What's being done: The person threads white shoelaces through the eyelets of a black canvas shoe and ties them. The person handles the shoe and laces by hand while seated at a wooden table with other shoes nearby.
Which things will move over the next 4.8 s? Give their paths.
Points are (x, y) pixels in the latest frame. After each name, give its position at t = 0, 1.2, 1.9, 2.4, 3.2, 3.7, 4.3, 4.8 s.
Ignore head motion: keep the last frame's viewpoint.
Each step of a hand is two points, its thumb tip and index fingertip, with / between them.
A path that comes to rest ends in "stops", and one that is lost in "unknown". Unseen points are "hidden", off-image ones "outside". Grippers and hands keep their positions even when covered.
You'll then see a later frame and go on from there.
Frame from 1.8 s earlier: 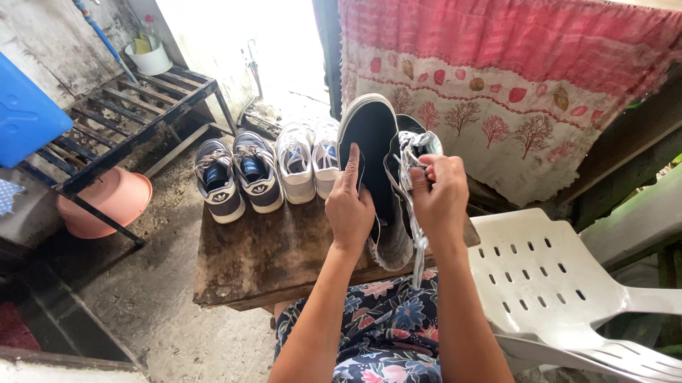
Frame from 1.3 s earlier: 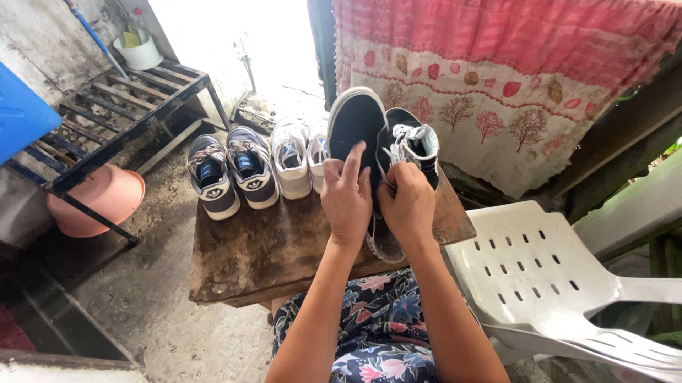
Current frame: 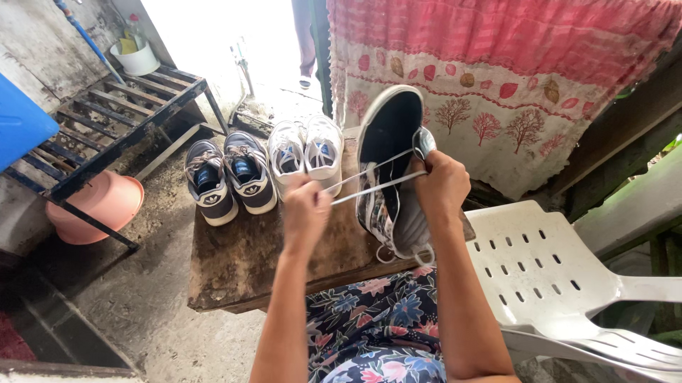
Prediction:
black floral high-top sneaker: (394, 172) (370, 180) (376, 178) (378, 170) (447, 212) outside outside outside
white shoelace: (357, 189) (372, 191) (341, 222) (330, 230) (433, 247) (667, 288) (681, 248) outside
left hand: (322, 194)/(322, 202) (347, 180)/(348, 177) (372, 181)/(366, 169) (379, 167)/(380, 167) (410, 183)/(405, 182) (651, 254)/(655, 254) (565, 192)/(566, 188) outside
right hand: (417, 158)/(425, 164) (391, 170)/(400, 175) (390, 171)/(402, 181) (392, 173)/(403, 179) (486, 199)/(485, 194) outside outside outside

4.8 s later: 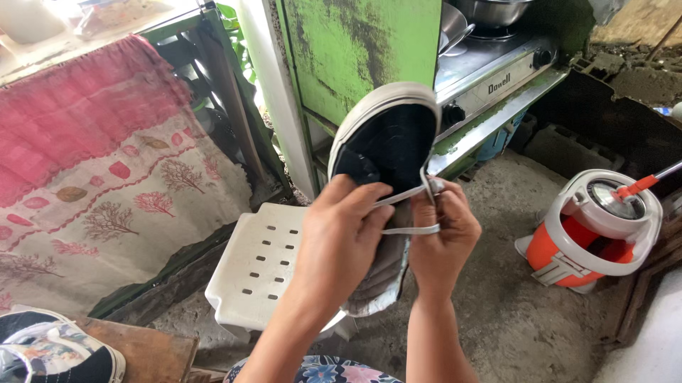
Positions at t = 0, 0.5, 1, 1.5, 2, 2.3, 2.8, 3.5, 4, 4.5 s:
black floral high-top sneaker: (384, 189) (414, 187) (415, 182) (416, 188) (410, 206) (403, 202) (388, 190) (406, 192) (412, 190) (399, 195)
white shoelace: (400, 211) (413, 204) (411, 199) (415, 208) (441, 217) (423, 215) (389, 206) (393, 204) (319, 193) (399, 211)
left hand: (385, 211)/(384, 193) (374, 194)/(375, 190) (369, 183)/(359, 195) (387, 203)/(380, 195) (371, 209)/(367, 209) (363, 206)/(360, 207) (348, 202)/(345, 200) (349, 198)/(349, 202) (230, 185)/(238, 190) (384, 204)/(390, 191)
right hand: (419, 190)/(415, 210) (450, 186)/(444, 206) (452, 180)/(450, 205) (440, 193)/(445, 214) (492, 176)/(488, 213) (445, 192)/(459, 212) (388, 196)/(410, 196) (438, 193)/(436, 208) (441, 193)/(439, 208) (418, 199)/(419, 210)

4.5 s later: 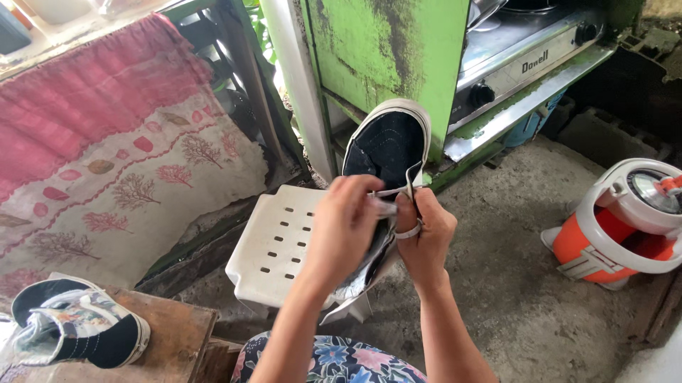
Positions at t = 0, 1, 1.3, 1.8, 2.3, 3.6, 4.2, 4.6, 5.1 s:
black floral high-top sneaker: (384, 191) (340, 202) (255, 239) outside outside outside stops
white shoelace: (386, 207) (343, 220) (290, 250) (155, 349) (106, 378) outside outside outside outside
left hand: (371, 202)/(376, 189) (295, 225)/(291, 231) (292, 272)/(257, 268) (149, 373)/(137, 377) outside outside outside outside outside
right hand: (403, 193)/(405, 203) (380, 190)/(384, 202) (315, 207)/(320, 215) (159, 296)/(177, 296) (117, 324)/(134, 328) outside outside outside outside

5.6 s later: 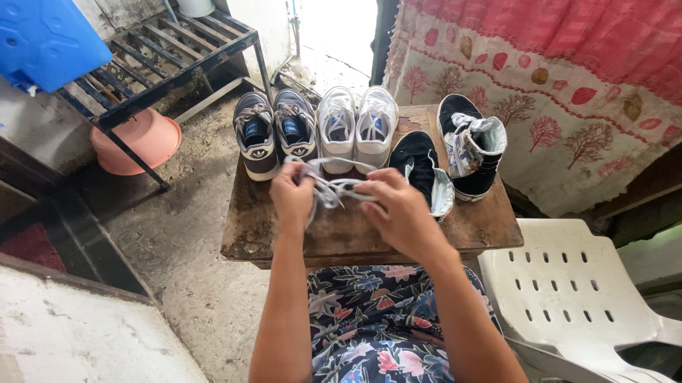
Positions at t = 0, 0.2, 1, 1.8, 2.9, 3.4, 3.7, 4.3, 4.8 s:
black floral high-top sneaker: (419, 179) (407, 192) (402, 221) (289, 227) (299, 213) (303, 191) (323, 149) (305, 161) (268, 160)
white shoelace: (326, 188) (306, 188) (325, 192) (220, 188) (251, 196) (242, 182) (265, 178) (250, 193) (246, 186)
left hand: (312, 173)/(311, 170) (304, 166)/(302, 167) (329, 175)/(329, 174) (235, 165)/(234, 169) (254, 180)/(254, 181) (254, 166)/(253, 161) (268, 158)/(267, 154) (246, 159)/(248, 161) (250, 171)/(252, 166)
right hand: (363, 207)/(356, 190) (399, 196)/(400, 175) (410, 223)/(428, 220) (343, 237)/(356, 233) (321, 190)/(339, 157) (369, 192)/(361, 180) (380, 182)/(377, 170) (339, 201)/(334, 199) (297, 202)/(294, 194)

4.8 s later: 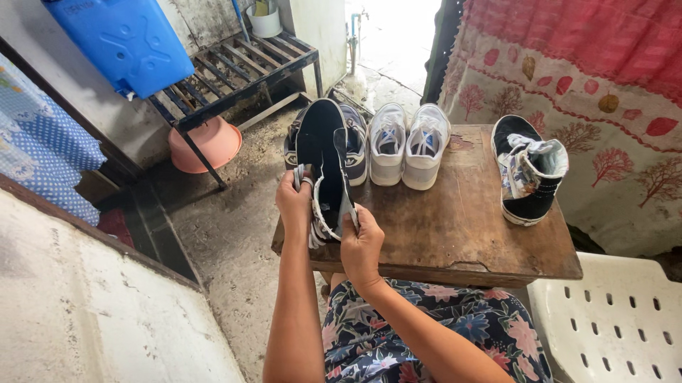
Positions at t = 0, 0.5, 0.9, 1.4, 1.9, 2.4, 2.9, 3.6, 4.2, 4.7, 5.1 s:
black floral high-top sneaker: (324, 170) (319, 172) (317, 173) (320, 173) (318, 177) (318, 177) (318, 177) (317, 168) (319, 180) (317, 217) (327, 222)
white shoelace: (306, 191) (277, 201) (288, 224) (307, 255) stops
left hand: (305, 179)/(307, 175) (278, 175)/(280, 179) (284, 196)/(283, 190) (297, 194)/(293, 189) (278, 184)/(277, 174) (389, 174)/(398, 166) (471, 232)/(477, 221) (362, 191)/(339, 173) (326, 197)/(314, 195) (317, 184)/(308, 195) (375, 184)/(358, 182)
right hand: (346, 212)/(345, 204) (325, 212)/(349, 185) (326, 220)/(347, 188) (330, 228)/(352, 192) (348, 225)/(369, 190) (425, 214)/(435, 193) (522, 201)/(553, 171) (515, 202)/(539, 176) (322, 261)/(342, 207) (354, 240)/(363, 198) (477, 190)/(487, 168)

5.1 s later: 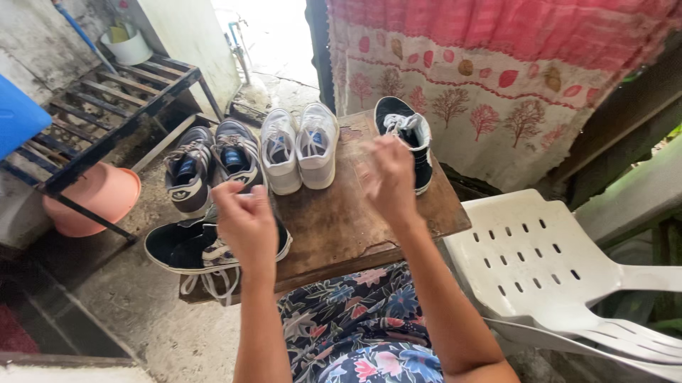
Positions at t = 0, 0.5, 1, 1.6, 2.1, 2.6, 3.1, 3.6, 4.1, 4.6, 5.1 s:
black floral high-top sneaker: (405, 140) (408, 131) (420, 130) (403, 132) (380, 139) (423, 135) (428, 138) (420, 134) (408, 133) (431, 145) (422, 140)
left hand: (262, 187)/(244, 189) (389, 166)/(384, 167) (397, 180)/(393, 147) (377, 190)/(370, 154) (377, 192)/(363, 158) (394, 195)/(379, 163) (388, 192)/(383, 178) (382, 187)/(378, 188) (378, 185)/(373, 185) (382, 187)/(378, 186) (381, 190)/(376, 170)
right hand: (361, 165)/(361, 143) (410, 179)/(413, 166) (408, 218)/(410, 205) (408, 193)/(419, 167) (407, 198)/(415, 168) (410, 190)/(438, 171) (397, 185)/(403, 174) (397, 185)/(402, 187) (439, 189)/(440, 188) (446, 206)/(447, 182) (419, 198)/(417, 176)

